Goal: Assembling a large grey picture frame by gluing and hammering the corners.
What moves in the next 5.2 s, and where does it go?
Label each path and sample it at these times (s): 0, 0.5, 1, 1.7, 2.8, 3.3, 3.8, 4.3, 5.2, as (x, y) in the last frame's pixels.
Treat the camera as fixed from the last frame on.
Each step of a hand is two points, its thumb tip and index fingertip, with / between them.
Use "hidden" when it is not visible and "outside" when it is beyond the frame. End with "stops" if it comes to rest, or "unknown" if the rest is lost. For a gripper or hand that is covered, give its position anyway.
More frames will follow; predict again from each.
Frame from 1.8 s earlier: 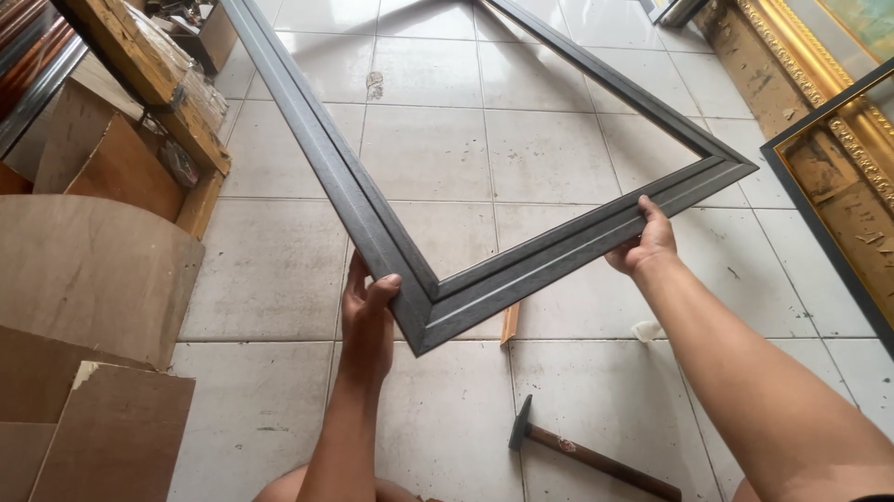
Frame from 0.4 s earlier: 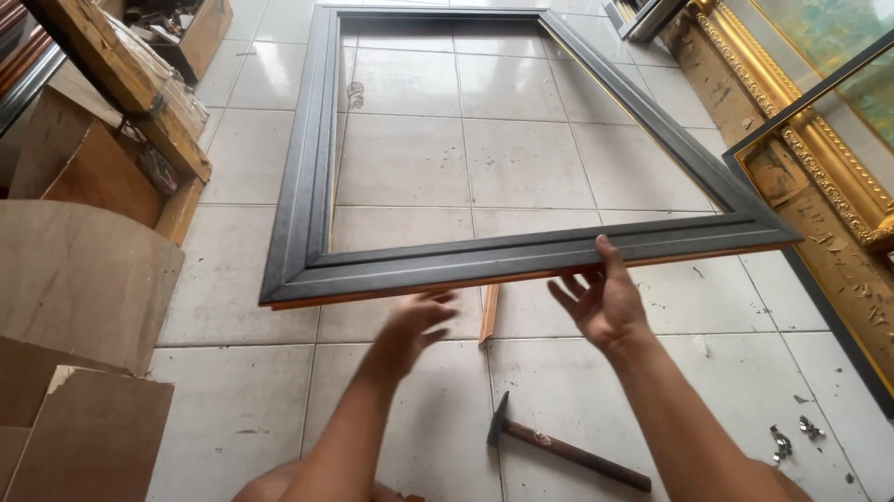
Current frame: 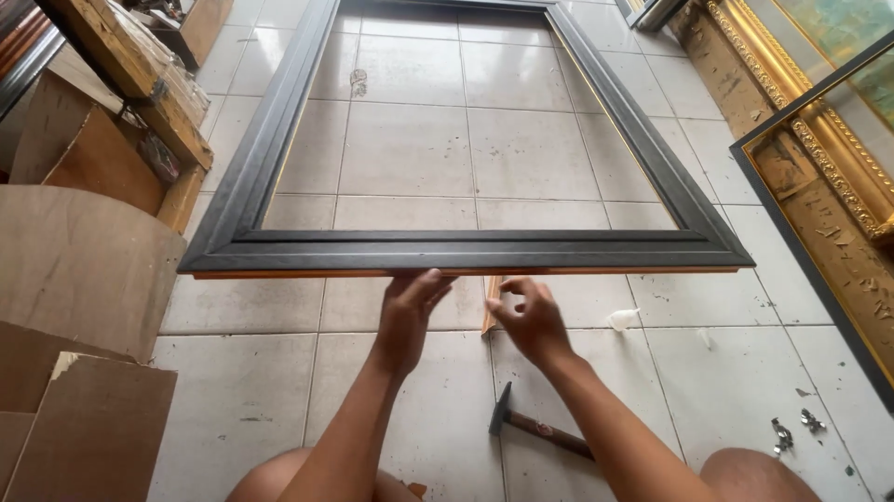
large grey picture frame: (454, 125) (428, 128) (416, 134) (434, 137) (463, 147) (455, 141) (452, 144) (449, 141) (467, 138)
short wooden strip: (492, 307) (452, 361) (449, 386) stops
left hand: (436, 273)/(436, 255) (370, 253)/(381, 264) (360, 242)/(341, 248) (359, 229)/(340, 210) (377, 227)/(344, 244) (337, 183)/(319, 200) (326, 182)/(297, 202) (333, 199)/(298, 212) (427, 408)/(427, 386)
right hand: (487, 301)/(503, 288) (481, 382)/(484, 384) (619, 189)/(611, 221) (631, 199)/(623, 235) (651, 238)/(642, 269) (590, 241)/(583, 267) (525, 267)/(535, 286) (515, 276)/(526, 297) (622, 341)/(628, 364)

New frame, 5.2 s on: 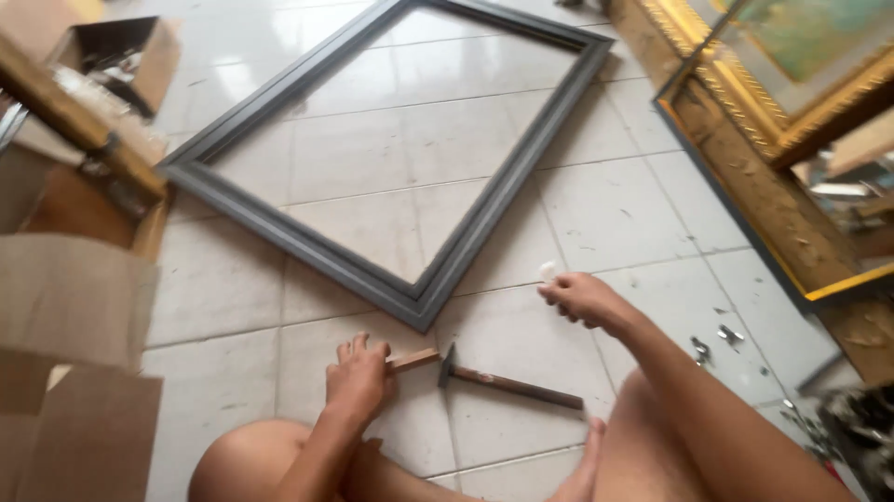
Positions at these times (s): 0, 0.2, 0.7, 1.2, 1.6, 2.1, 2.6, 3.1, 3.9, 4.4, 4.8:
large grey picture frame: (398, 139) (398, 139) (398, 139) (398, 139) (398, 139) (382, 148) (384, 144) (382, 148) stops
small white glue bottle: (549, 272) (549, 272) (549, 272) (549, 272) (549, 272) (549, 272) (549, 272) (542, 270) (436, 328) stops
left hand: (383, 376)/(383, 357) (495, 360)/(493, 332) (703, 389)/(672, 374) (671, 351)/(677, 337) (377, 294)/(374, 295) (382, 290)/(382, 317) (384, 294)/(383, 320) (388, 295)/(384, 321) (391, 303)/(383, 325) stops
right hand: (542, 289)/(551, 308) (679, 298)/(678, 325) (719, 366)/(717, 358) (680, 313)/(676, 320) (491, 344)/(485, 341) (437, 309)/(415, 291) (477, 318)/(486, 317) (532, 268)/(538, 265) (429, 337)/(434, 330) stops

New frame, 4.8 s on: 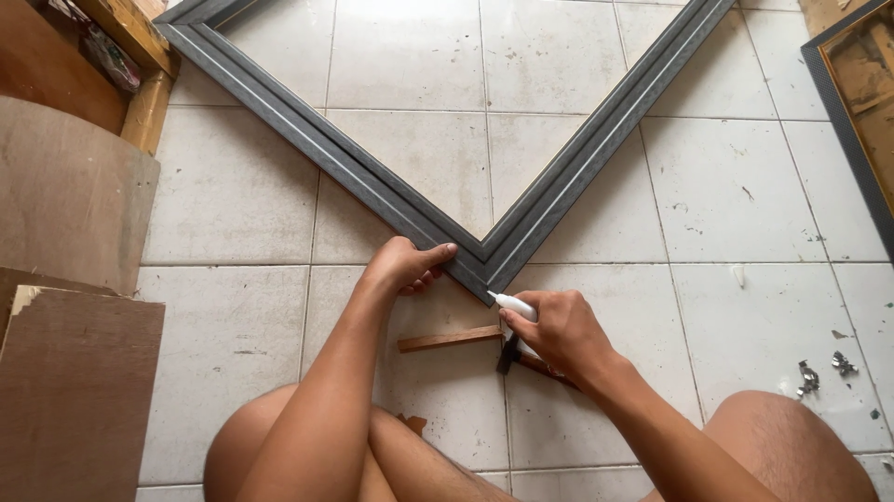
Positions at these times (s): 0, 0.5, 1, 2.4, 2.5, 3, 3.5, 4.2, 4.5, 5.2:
small white glue bottle: (517, 305) (589, 267) (591, 273) (523, 265) (520, 266) (513, 268) (511, 271) (510, 269) (510, 274) (520, 310)
right hand: (501, 311)/(506, 305) (580, 269)/(585, 259) (492, 330)/(489, 295) (514, 274)/(521, 247) (512, 276)/(518, 253) (506, 272)/(511, 259) (502, 276)/(509, 264) (499, 275)/(508, 267) (501, 280)/(509, 273) (508, 315)/(516, 304)

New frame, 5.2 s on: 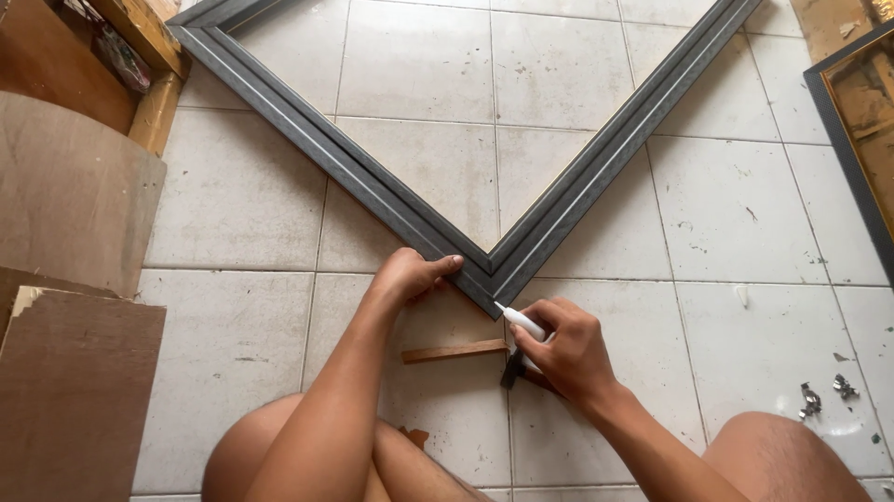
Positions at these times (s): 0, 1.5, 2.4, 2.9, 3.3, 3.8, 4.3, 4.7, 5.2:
small white glue bottle: (525, 323) (602, 292) (597, 283) stops
right hand: (512, 328)/(520, 317) (589, 295)/(606, 279) (523, 258)/(526, 290) (523, 254)/(525, 290) (528, 253)/(527, 287) (490, 298)/(491, 262) (468, 305)/(488, 266) (479, 362)/(501, 304) (519, 371)/(522, 366)

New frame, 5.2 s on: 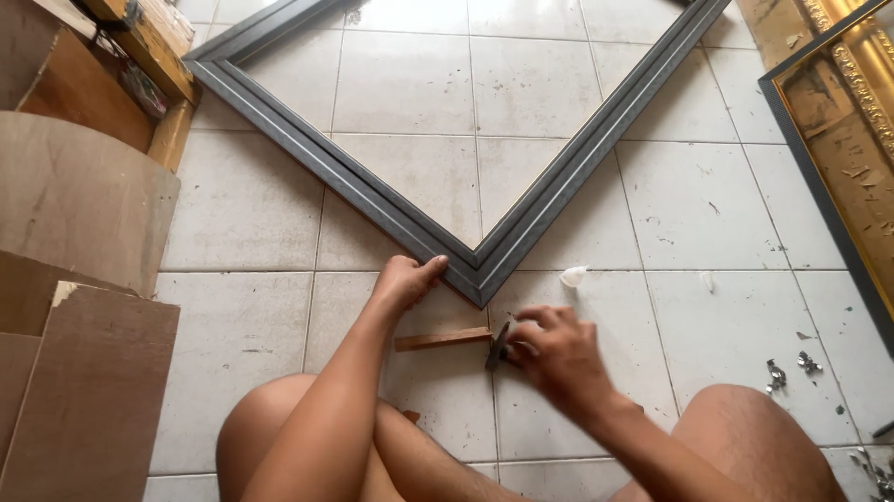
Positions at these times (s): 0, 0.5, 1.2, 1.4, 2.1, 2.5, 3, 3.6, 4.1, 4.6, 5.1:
large grey picture frame: (450, 78) (474, 65) stops
small metal corner fastener: hidden hidden hidden hidden hidden hidden (814, 357) (803, 355) (781, 357) (740, 311) (546, 257)
left hand: (445, 260)/(434, 289) (528, 282)/(525, 319) (777, 356)/(797, 331) (742, 355)/(738, 332) (741, 360)/(744, 353) (737, 360)/(736, 351) (745, 361)/(742, 353) (743, 362)/(739, 353) (745, 362)/(742, 354) (719, 280)/(755, 298) (473, 263)/(467, 288)
right hand: (506, 346)/(509, 343) (803, 314)/(790, 362) (830, 391)/(823, 379) (791, 397)/(786, 380) (796, 379)/(808, 370) (783, 365)/(779, 357) (818, 371)/(812, 365) (809, 361)/(803, 358) (787, 362)/(782, 362) (763, 322)/(759, 322) (558, 269)/(548, 255)

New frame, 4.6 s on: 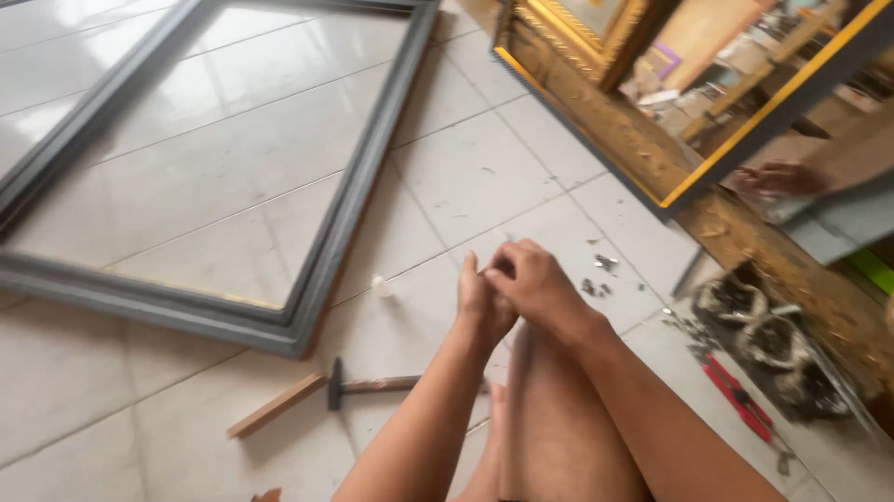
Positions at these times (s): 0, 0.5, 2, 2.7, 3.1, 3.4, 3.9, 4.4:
hammer with wooden handle: (388, 383) (388, 383) (388, 383) (369, 370) (304, 368) (294, 371) (280, 365) (284, 360)
short wooden strip: (277, 406) (277, 406) (275, 424) (288, 455) (256, 487) stops
small metal corner fastener: (486, 271) (313, 308) (306, 358) (294, 358) (297, 359) (301, 355) stops
left hand: (468, 251)/(509, 249) (264, 343)/(265, 369) (298, 412)/(293, 406) (300, 449)/(287, 432) (300, 425)/(292, 377) (314, 424)/(295, 371) (312, 419)/(298, 372) (303, 419)/(297, 371)
right hand: (488, 276)/(493, 274) (308, 319)/(303, 309) (293, 359)/(286, 352) (381, 391)/(392, 383) (326, 385)/(292, 356) (314, 389)/(277, 365) (301, 385)/(266, 353) (304, 388)/(272, 356)

